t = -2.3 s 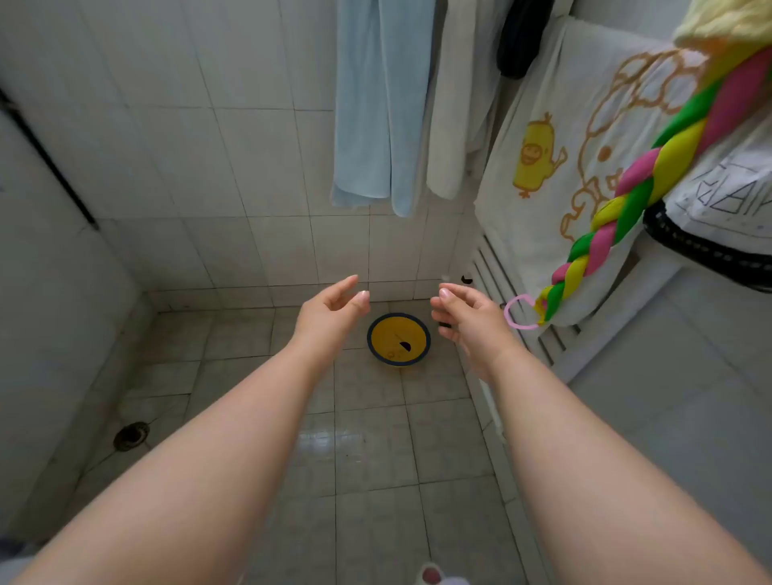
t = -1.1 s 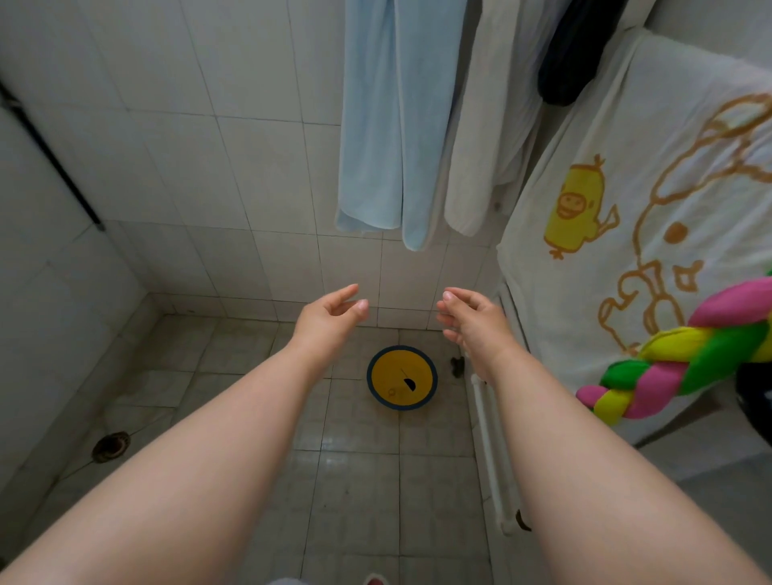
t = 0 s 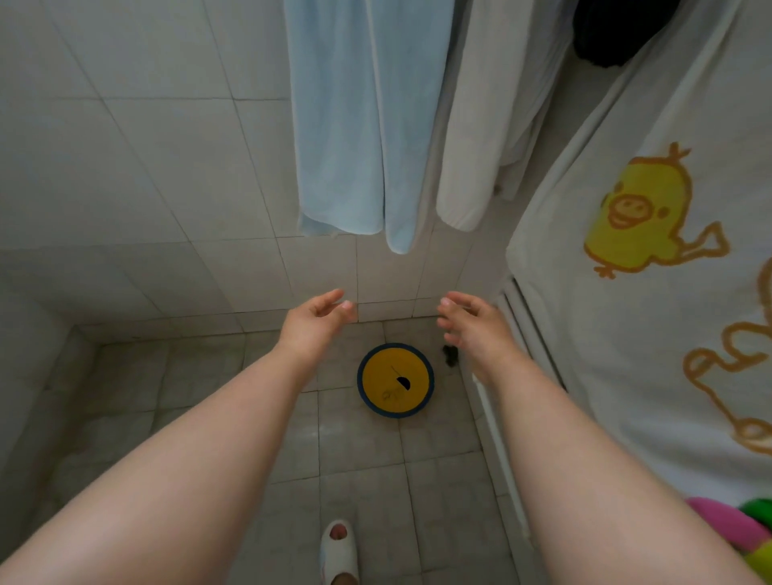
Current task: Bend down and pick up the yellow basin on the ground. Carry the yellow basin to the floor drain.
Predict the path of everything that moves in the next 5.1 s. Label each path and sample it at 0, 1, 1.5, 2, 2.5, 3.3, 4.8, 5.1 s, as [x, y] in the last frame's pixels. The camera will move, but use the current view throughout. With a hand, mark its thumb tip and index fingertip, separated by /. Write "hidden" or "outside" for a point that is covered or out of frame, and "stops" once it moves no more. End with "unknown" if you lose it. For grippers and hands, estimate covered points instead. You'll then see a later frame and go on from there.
yellow basin with blue rim: [396, 380] [396, 380] [396, 380] [396, 380] [396, 380] [395, 381] [365, 323] [341, 305]
left hand: [353, 303]/[342, 289] [369, 309]/[359, 305] [368, 333]/[361, 328] [368, 357]/[363, 352] [368, 366]/[359, 359] [361, 377]/[359, 377] [307, 319]/[309, 318] [273, 307]/[277, 305]
right hand: [444, 302]/[444, 294] [438, 302]/[439, 299] [423, 332]/[426, 329] [411, 356]/[414, 353] [415, 363]/[419, 360] [432, 374]/[432, 377] [423, 302]/[419, 312] [402, 276]/[401, 287]

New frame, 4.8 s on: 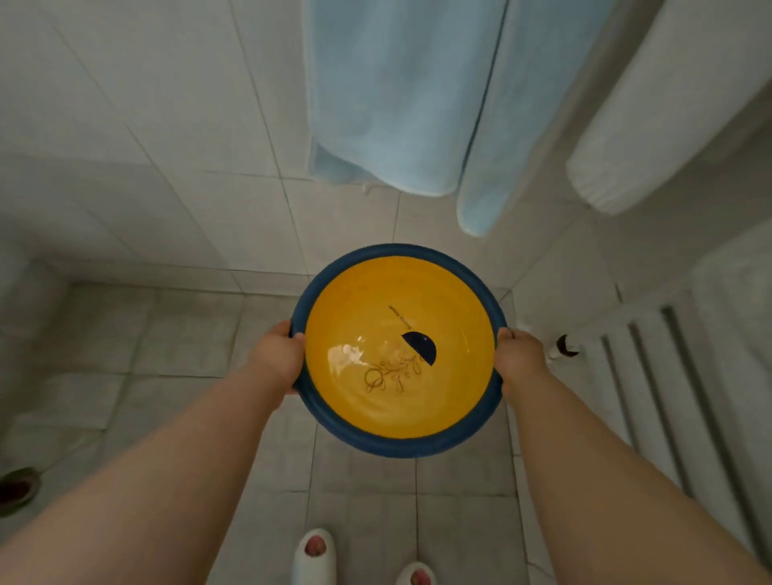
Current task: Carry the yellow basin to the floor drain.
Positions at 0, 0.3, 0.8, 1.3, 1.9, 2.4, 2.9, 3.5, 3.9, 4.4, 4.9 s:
yellow basin with blue rim: [399, 350] [355, 331] [191, 338] outside outside outside outside outside outside outside outside
left hand: [300, 331]/[306, 325] [230, 318]/[245, 307] [21, 340]/[67, 322] outside outside outside outside outside outside outside outside
right hand: [505, 327]/[491, 338] [485, 286]/[473, 301] [396, 248]/[392, 270] [222, 200]/[245, 232] outside outside outside outside outside outside outside

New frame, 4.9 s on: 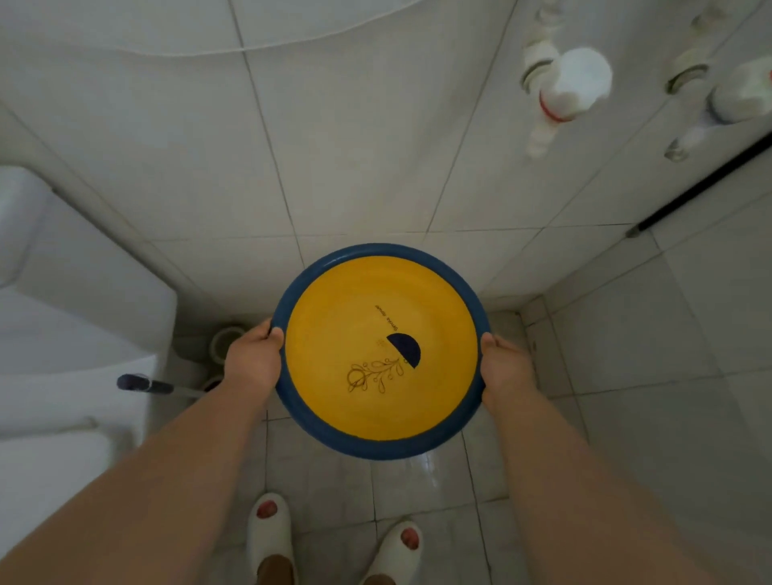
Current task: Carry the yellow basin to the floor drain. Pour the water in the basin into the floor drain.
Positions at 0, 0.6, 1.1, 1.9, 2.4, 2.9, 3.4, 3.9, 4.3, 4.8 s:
yellow basin with blue rim: [381, 351] [361, 359] [360, 364] [360, 387] [361, 395] [364, 400] [366, 398] stops
left hand: [281, 327]/[286, 319] [293, 344]/[291, 337] [304, 353]/[302, 347] [309, 376]/[314, 372] [309, 384]/[314, 382] [312, 389]/[316, 388] [315, 390]/[318, 391] stops
right hand: [483, 333]/[468, 336] [430, 350]/[419, 354] [412, 354]/[403, 357] [410, 364]/[403, 376] [406, 369]/[403, 376] stops

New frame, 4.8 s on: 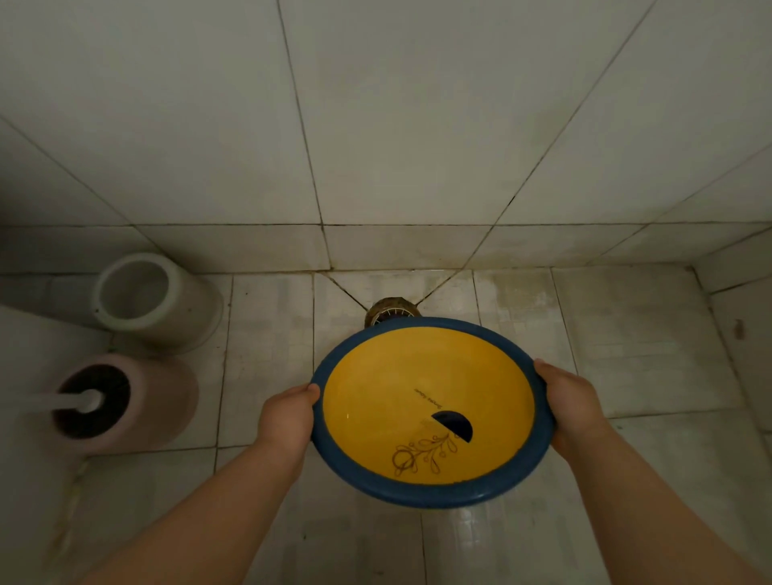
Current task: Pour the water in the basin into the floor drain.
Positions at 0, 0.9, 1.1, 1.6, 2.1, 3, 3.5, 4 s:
right hand: [531, 365]/[515, 374] [530, 360]/[516, 365] [532, 359]/[516, 362] [531, 356]/[513, 355] [532, 354]/[514, 350] [535, 346]/[518, 343] [536, 342]/[524, 341] [540, 338]/[525, 335]

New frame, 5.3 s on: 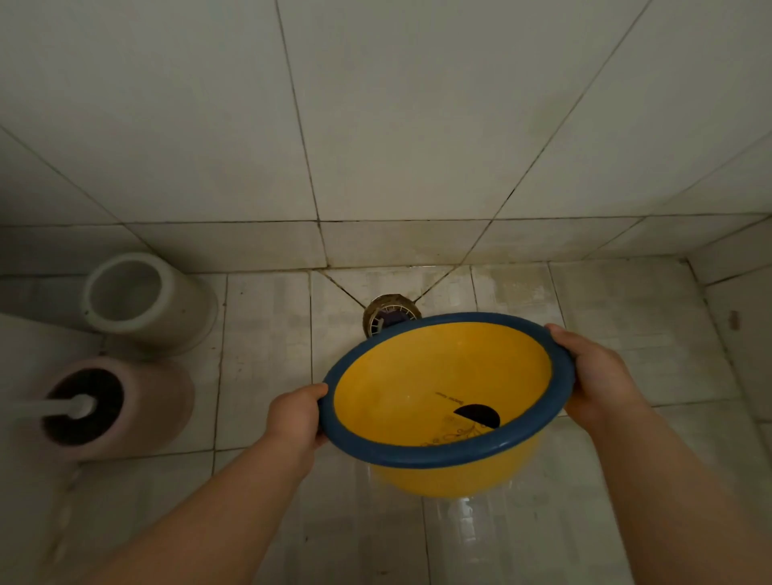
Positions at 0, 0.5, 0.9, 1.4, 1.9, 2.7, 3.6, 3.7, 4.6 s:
yellow basin with blue rim: [446, 402] [455, 407] [463, 408] [461, 407] [463, 409] [462, 405] [460, 400] [459, 398] [455, 389]
left hand: [327, 390]/[338, 391] [335, 394]/[344, 394] [342, 392]/[350, 394] [339, 393]/[351, 394] stops
right hand: [548, 329]/[529, 328] [558, 329]/[536, 329] [570, 330]/[547, 329] [569, 330]/[549, 330] [570, 332]/[550, 333] [565, 323]/[550, 325] [557, 313]/[545, 317] [557, 311]/[543, 315] [551, 298]/[540, 304]

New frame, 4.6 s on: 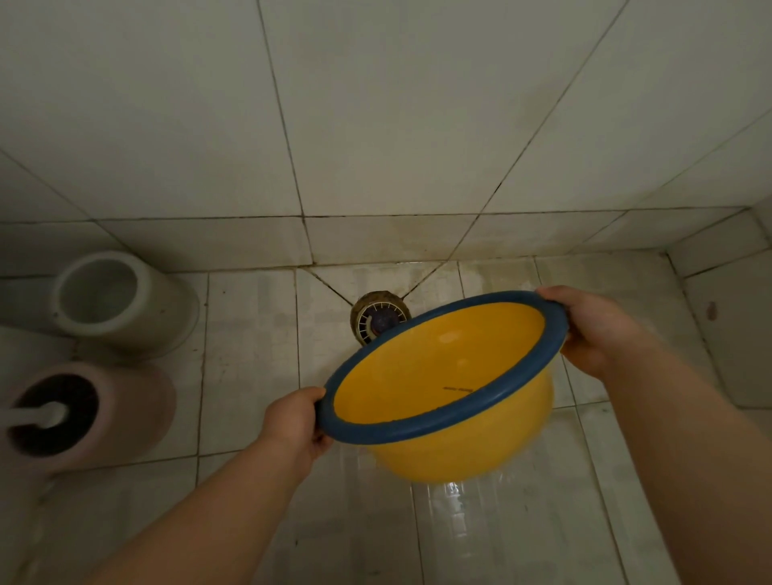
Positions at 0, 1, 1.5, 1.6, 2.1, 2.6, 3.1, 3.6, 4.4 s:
yellow basin with blue rim: [445, 385] [446, 377] [445, 372] [445, 372] [445, 367] [443, 365] [446, 363] [443, 357] [445, 355]
right hand: [538, 291]/[528, 298] [530, 277]/[529, 287] [530, 268]/[534, 277] [529, 267]/[535, 275] [527, 257]/[540, 266] [521, 247]/[536, 258] [513, 235]/[529, 250] [507, 223]/[531, 238] [521, 227]/[543, 239]

